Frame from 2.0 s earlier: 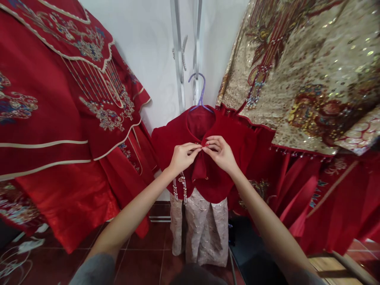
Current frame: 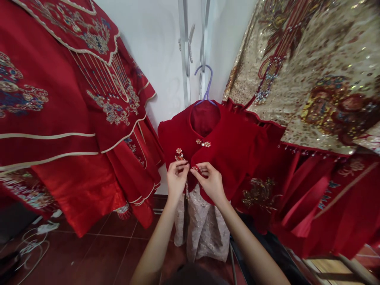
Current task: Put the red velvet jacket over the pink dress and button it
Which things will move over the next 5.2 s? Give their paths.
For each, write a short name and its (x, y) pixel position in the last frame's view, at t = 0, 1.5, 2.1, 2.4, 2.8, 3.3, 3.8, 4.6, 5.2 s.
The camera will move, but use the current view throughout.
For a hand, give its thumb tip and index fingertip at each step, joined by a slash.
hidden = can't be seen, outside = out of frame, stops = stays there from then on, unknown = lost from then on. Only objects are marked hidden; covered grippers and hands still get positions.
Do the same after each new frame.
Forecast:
left hand: (188, 164)/(186, 162) (186, 157)/(183, 154) (183, 158)/(183, 154) (179, 175)/(178, 172) (188, 177)/(182, 176) (184, 178)/(184, 176) (186, 179)/(184, 176) (172, 176)/(173, 174) (187, 180)/(189, 176)
right hand: (193, 169)/(196, 167) (189, 153)/(190, 153) (188, 154)/(188, 153) (199, 173)/(197, 170) (193, 179)/(196, 178) (192, 180)/(195, 178) (189, 176)/(191, 175) (201, 176)/(200, 174) (193, 180)/(194, 176)

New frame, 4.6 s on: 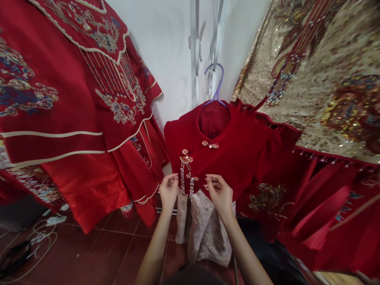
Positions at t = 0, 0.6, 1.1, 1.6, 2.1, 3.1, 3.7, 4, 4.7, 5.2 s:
red velvet jacket: (214, 158) (215, 158) (214, 158) (214, 158) (214, 160) (220, 160) (215, 167) (219, 168) (220, 125) (208, 129)
left hand: (177, 177)/(177, 175) (192, 182)/(194, 178) (191, 180)/(190, 181) (186, 160)/(186, 157) (188, 156)/(186, 156) (213, 148)/(214, 149) (194, 146)/(189, 130) (195, 146)/(190, 142) (174, 129)/(174, 128) (167, 127)/(167, 127)
right hand: (208, 178)/(206, 176) (199, 183)/(199, 178) (195, 180)/(198, 181) (201, 192)/(204, 189) (199, 192)/(202, 189) (219, 198)/(218, 196) (212, 146)/(230, 123) (230, 152)/(237, 131) (281, 91)/(291, 90) (249, 101)/(255, 116)

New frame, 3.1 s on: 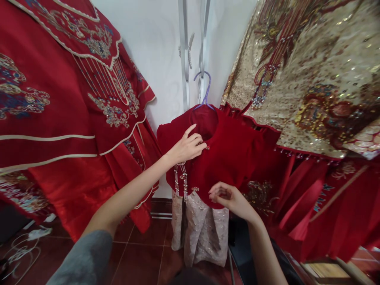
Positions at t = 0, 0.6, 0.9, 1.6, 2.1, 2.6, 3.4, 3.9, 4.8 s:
red velvet jacket: (211, 160) (206, 167) (210, 168) (210, 128) (199, 132) (155, 161) (149, 172) (168, 169) (160, 196)
pink brocade dress: (202, 222) (202, 222) (202, 222) (202, 222) (202, 222) (203, 201) (202, 201) (204, 199) (204, 222)
purple hanger: (205, 101) (205, 101) (205, 101) (205, 101) (205, 101) (205, 119) stops
left hand: (204, 149)/(205, 150) (186, 148)/(181, 132) (188, 148)/(183, 144) (167, 131)/(167, 131) (160, 130)/(161, 130) (157, 128)/(154, 127) (151, 145)/(150, 145) (169, 130)/(173, 128) (161, 168)/(168, 165)
right hand: (210, 196)/(210, 194) (202, 147)/(218, 126) (220, 152)/(225, 133) (262, 97)/(270, 97) (236, 106)/(241, 119) (230, 121)/(239, 129) (238, 130)/(241, 131) (243, 128)/(243, 129) (261, 162)/(260, 166)

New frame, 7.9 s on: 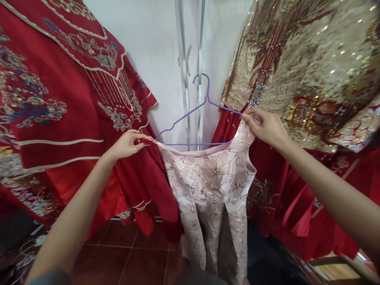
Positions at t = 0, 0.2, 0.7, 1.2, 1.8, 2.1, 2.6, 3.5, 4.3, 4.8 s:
red velvet jacket: (157, 186) (151, 188) (153, 185) (157, 188) (162, 170) (155, 172) (174, 137) (189, 134) (194, 134) (203, 130)
pink brocade dress: (211, 202) (207, 201) (208, 198) (209, 198) (208, 196) (210, 195) (208, 193) (201, 192) (194, 191) (202, 190)
purple hanger: (207, 119) (205, 119) (205, 119) (205, 119) (207, 117) (206, 120) (205, 118) (199, 119) (198, 120) (202, 120)
left hand: (151, 143)/(154, 142) (149, 147)/(152, 144) (148, 148)/(151, 145) (148, 147)/(151, 144) (167, 128)/(172, 127) (140, 128)/(138, 131) (187, 111)/(186, 111) (185, 112)/(185, 114) (173, 112)/(174, 115) (178, 113)/(178, 117)
right hand: (242, 116)/(241, 117) (240, 118)/(239, 118) (239, 118)/(239, 119) (240, 117)/(241, 118) (241, 118)/(240, 119) (237, 120)/(236, 121) (240, 112)/(238, 124) (198, 135)/(200, 135) (216, 143)/(219, 145) (256, 122)/(248, 116)

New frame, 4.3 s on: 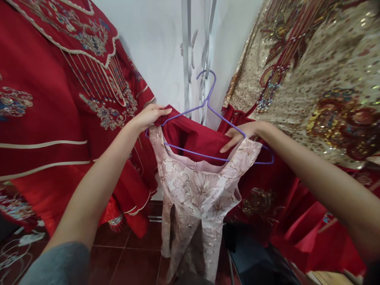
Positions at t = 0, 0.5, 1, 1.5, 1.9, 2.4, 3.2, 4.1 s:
red velvet jacket: (196, 139) (206, 134) (209, 132) (207, 135) (205, 137) (208, 143) (216, 163) (210, 166)
pink brocade dress: (196, 212) (207, 247) stops
left hand: (173, 112)/(173, 115) (178, 113)/(178, 118) (159, 109)/(157, 105) (151, 123)/(148, 117) (167, 138)/(164, 136) (173, 139)/(170, 141) (173, 129)/(169, 133) (199, 154)/(200, 147)
right hand: (222, 150)/(224, 152) (268, 128)/(260, 120) (268, 126)/(269, 116) (271, 134)/(276, 128) (247, 154)/(252, 151) (246, 151)/(263, 160) (215, 150)/(220, 141) (209, 148)/(214, 146)

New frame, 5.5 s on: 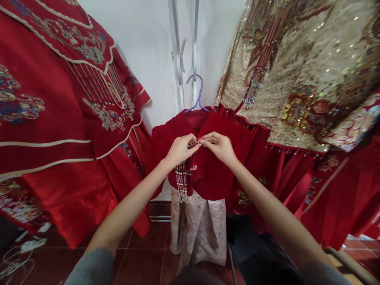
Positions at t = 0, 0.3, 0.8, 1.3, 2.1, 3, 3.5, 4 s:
left hand: (200, 145)/(198, 145) (200, 146)/(199, 145) (198, 146)/(198, 148) (199, 144)/(199, 145) (177, 158)/(188, 161) (182, 164)/(177, 158) stops
right hand: (201, 142)/(203, 140) (201, 144)/(203, 140) (202, 145)/(204, 142) (200, 169)/(206, 148) (189, 175)/(187, 168) (185, 160)/(186, 156) (183, 157)/(183, 154) (188, 157)/(185, 155)

